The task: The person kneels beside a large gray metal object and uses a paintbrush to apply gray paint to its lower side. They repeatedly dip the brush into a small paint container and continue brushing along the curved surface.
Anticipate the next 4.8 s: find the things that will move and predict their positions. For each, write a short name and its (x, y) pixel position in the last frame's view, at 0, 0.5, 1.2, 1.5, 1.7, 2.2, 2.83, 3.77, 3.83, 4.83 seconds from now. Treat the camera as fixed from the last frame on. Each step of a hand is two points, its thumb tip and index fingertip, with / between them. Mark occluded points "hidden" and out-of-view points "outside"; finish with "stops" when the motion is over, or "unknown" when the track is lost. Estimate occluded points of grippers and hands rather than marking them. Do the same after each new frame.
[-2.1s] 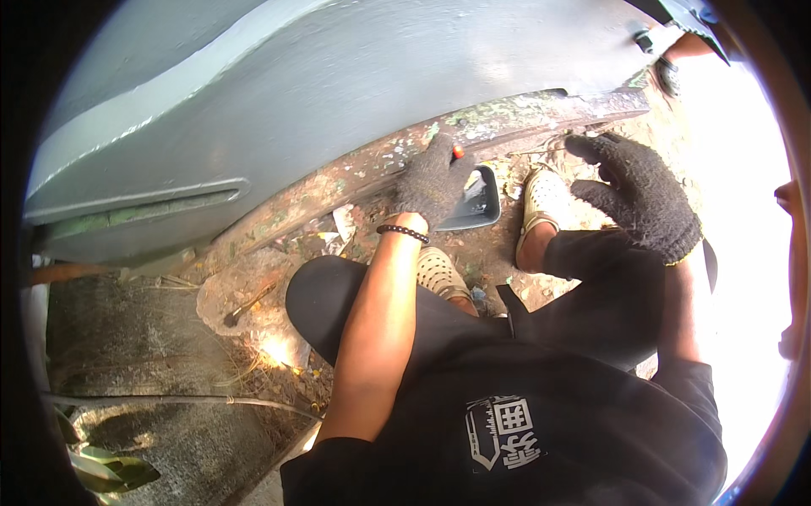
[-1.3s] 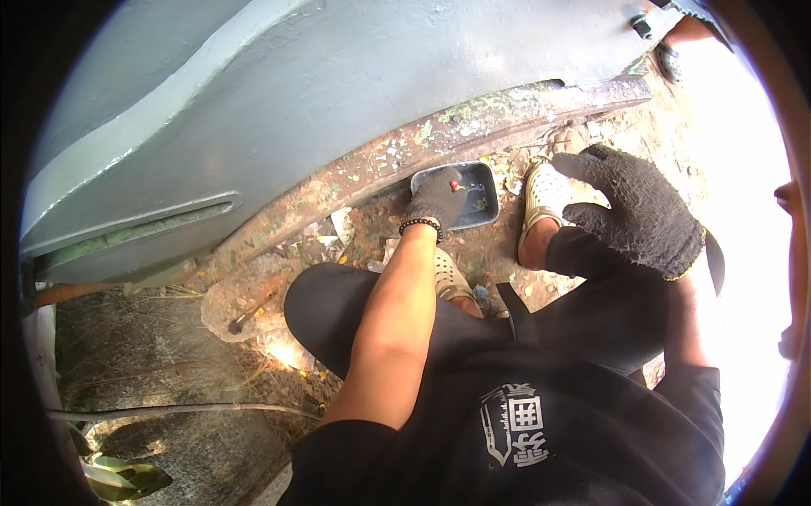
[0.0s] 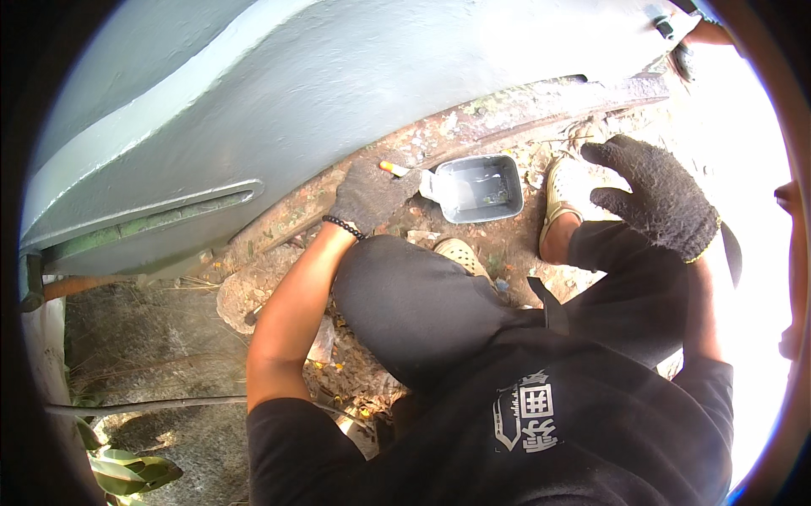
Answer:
wide paintbrush with red-tipped yellow handle: (416, 178) (431, 187) (433, 169) (378, 177) (324, 232) (245, 255) (176, 265) (155, 273) (164, 265) (216, 245)
left hand: (417, 175)/(404, 180) (429, 189)/(440, 185) (428, 179)/(433, 174) (365, 201)/(358, 186) (320, 240)/(317, 233) (243, 257)/(242, 260) (183, 280)/(184, 271) (157, 287)/(160, 279) (171, 281)/(172, 275) (213, 266)/(215, 253)
right hand: (607, 203)/(595, 154) (600, 215)/(589, 160) (605, 212)/(595, 161) (616, 184)/(608, 147) (615, 174)/(602, 140) (601, 146)/(593, 121) (603, 151)/(595, 128) (598, 158)/(592, 134) (598, 161)/(591, 135) (588, 161)/(579, 138)

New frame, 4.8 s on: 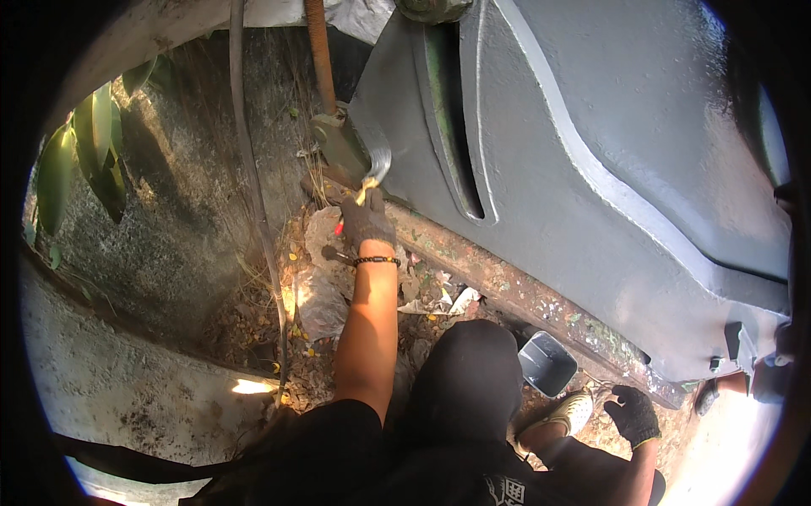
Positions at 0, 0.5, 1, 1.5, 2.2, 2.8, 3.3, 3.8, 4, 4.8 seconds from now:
wide paintbrush with red-tipped yellow handle: (367, 185) (327, 107) (368, 204) (357, 177) (390, 232) (364, 196) (399, 236) (360, 187) (358, 206) (367, 198)
left hand: (350, 190)/(357, 186) (334, 116)/(327, 130) (365, 202)/(354, 204) (365, 176)/(359, 181) (380, 236)/(384, 233) (357, 209)/(366, 205) (404, 245)/(398, 243) (363, 196)/(354, 196) (359, 216)/(366, 211) (375, 208)/(371, 204)

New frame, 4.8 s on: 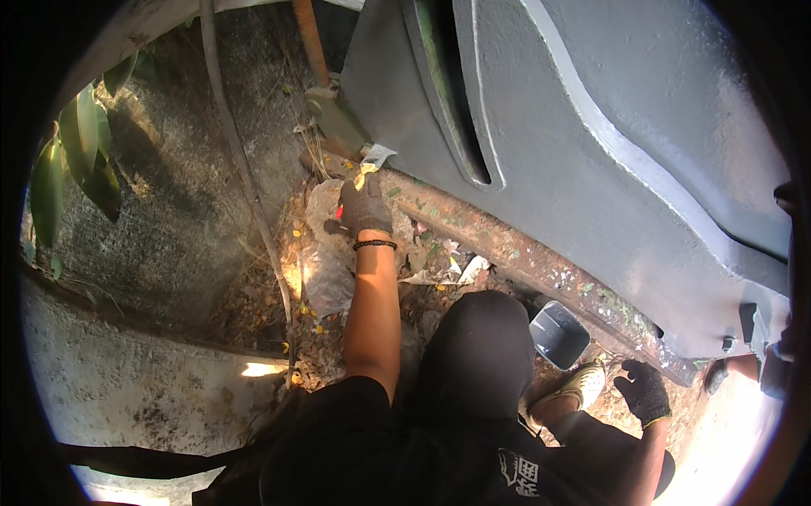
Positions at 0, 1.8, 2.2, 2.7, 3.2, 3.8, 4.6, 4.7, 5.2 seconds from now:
wide paintbrush with red-tipped yellow handle: (365, 171) (297, 120) (359, 170) (296, 119) (352, 169) (311, 132) (293, 116) (317, 122) (365, 181)
left hand: (373, 180)/(369, 177) (306, 125)/(306, 127) (348, 171)/(344, 174) (305, 124)/(298, 128) (347, 172)/(347, 173) (299, 140)/(315, 132) (317, 118)/(316, 123) (335, 122)/(334, 131) (350, 182)/(360, 179)
right hand: (618, 383)/(627, 367) (614, 386)/(620, 369) (612, 384)/(619, 368) (608, 382)/(614, 366) (613, 384)/(618, 367) (610, 383)/(616, 374) (600, 384)/(610, 374) (604, 388)/(614, 378) (611, 400)/(624, 378)

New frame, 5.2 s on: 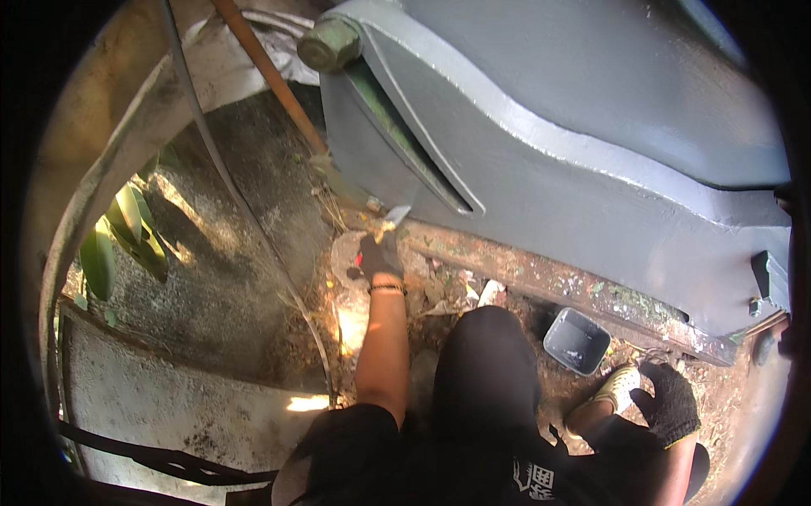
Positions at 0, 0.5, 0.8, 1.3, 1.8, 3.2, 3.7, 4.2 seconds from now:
wide paintbrush with red-tipped yellow handle: (385, 228) (301, 163) (376, 201) (356, 180) (385, 214) (379, 180) (347, 145) (427, 229)
left hand: (371, 231)/(380, 227) (315, 177)/(316, 177) (380, 214)/(372, 215) (366, 182)/(356, 183) (382, 209)/(375, 213) (383, 182)/(369, 190) (322, 164)/(338, 152) (422, 232)/(416, 234)

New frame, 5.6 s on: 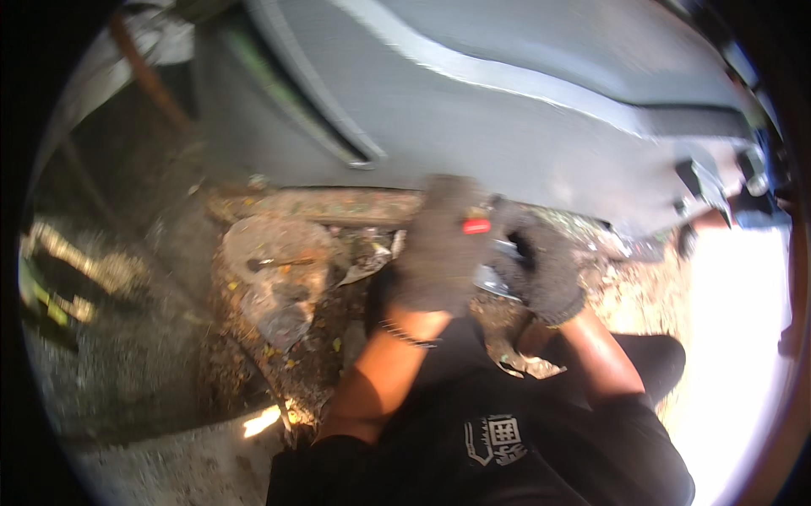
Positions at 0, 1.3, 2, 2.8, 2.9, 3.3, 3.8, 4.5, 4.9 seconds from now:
wide paintbrush with red-tipped yellow handle: (488, 228) (523, 261) (509, 264) (563, 264) (574, 242) (436, 189) (335, 47) (424, 190) (346, 58)
left hand: (502, 216)/(480, 200) (544, 366)/(543, 359) (546, 347)/(541, 342) (267, 248)/(250, 244) (261, 246)/(241, 242) (265, 258)/(247, 260) (261, 260)/(245, 264) (257, 257)/(242, 262) (255, 261)/(238, 267)
right hand: (497, 258)/(503, 229) (511, 267)/(513, 256) (497, 265)/(504, 260) (581, 250)/(567, 249) (569, 242)/(561, 236) (439, 195)/(423, 170) (355, 92)/(313, 77) (426, 202)/(409, 182) (375, 108)/(316, 88)

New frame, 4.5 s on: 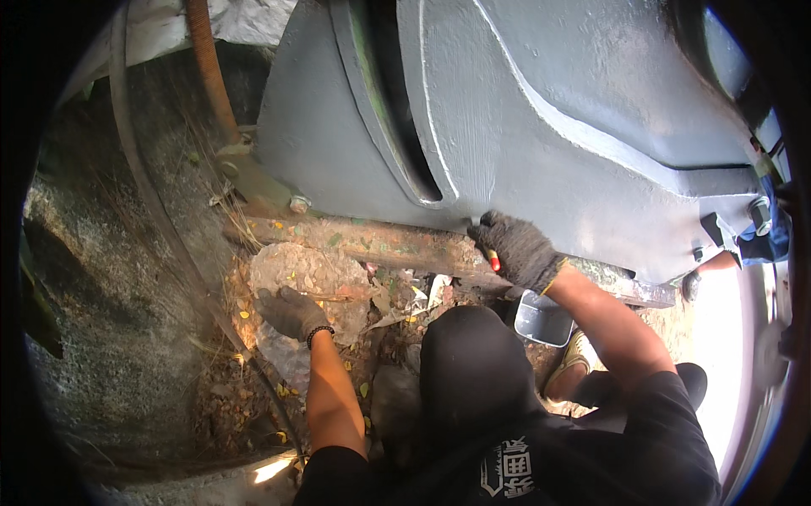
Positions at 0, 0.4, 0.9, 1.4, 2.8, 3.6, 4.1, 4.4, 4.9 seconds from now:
wide paintbrush with red-tipped yellow handle: (484, 238) (483, 91) (507, 255) (521, 208) (494, 225) (468, 276) (495, 236) (634, 286) (638, 311)
left hand: (279, 290)/(260, 292) (275, 294)/(254, 297) (279, 290)/(260, 291) (280, 291)/(258, 293) (276, 296)/(258, 298) (282, 293)/(260, 296) (278, 296)/(261, 299) (280, 293)/(271, 293) (473, 179)/(454, 180)
right hand: (486, 250)/(470, 228) (496, 149)/(449, 112) (498, 262)/(487, 242) (514, 242)/(499, 216) (497, 238)/(476, 211) (470, 290)/(454, 272) (500, 269)/(477, 238) (630, 304)/(626, 282) (638, 329)/(634, 306)

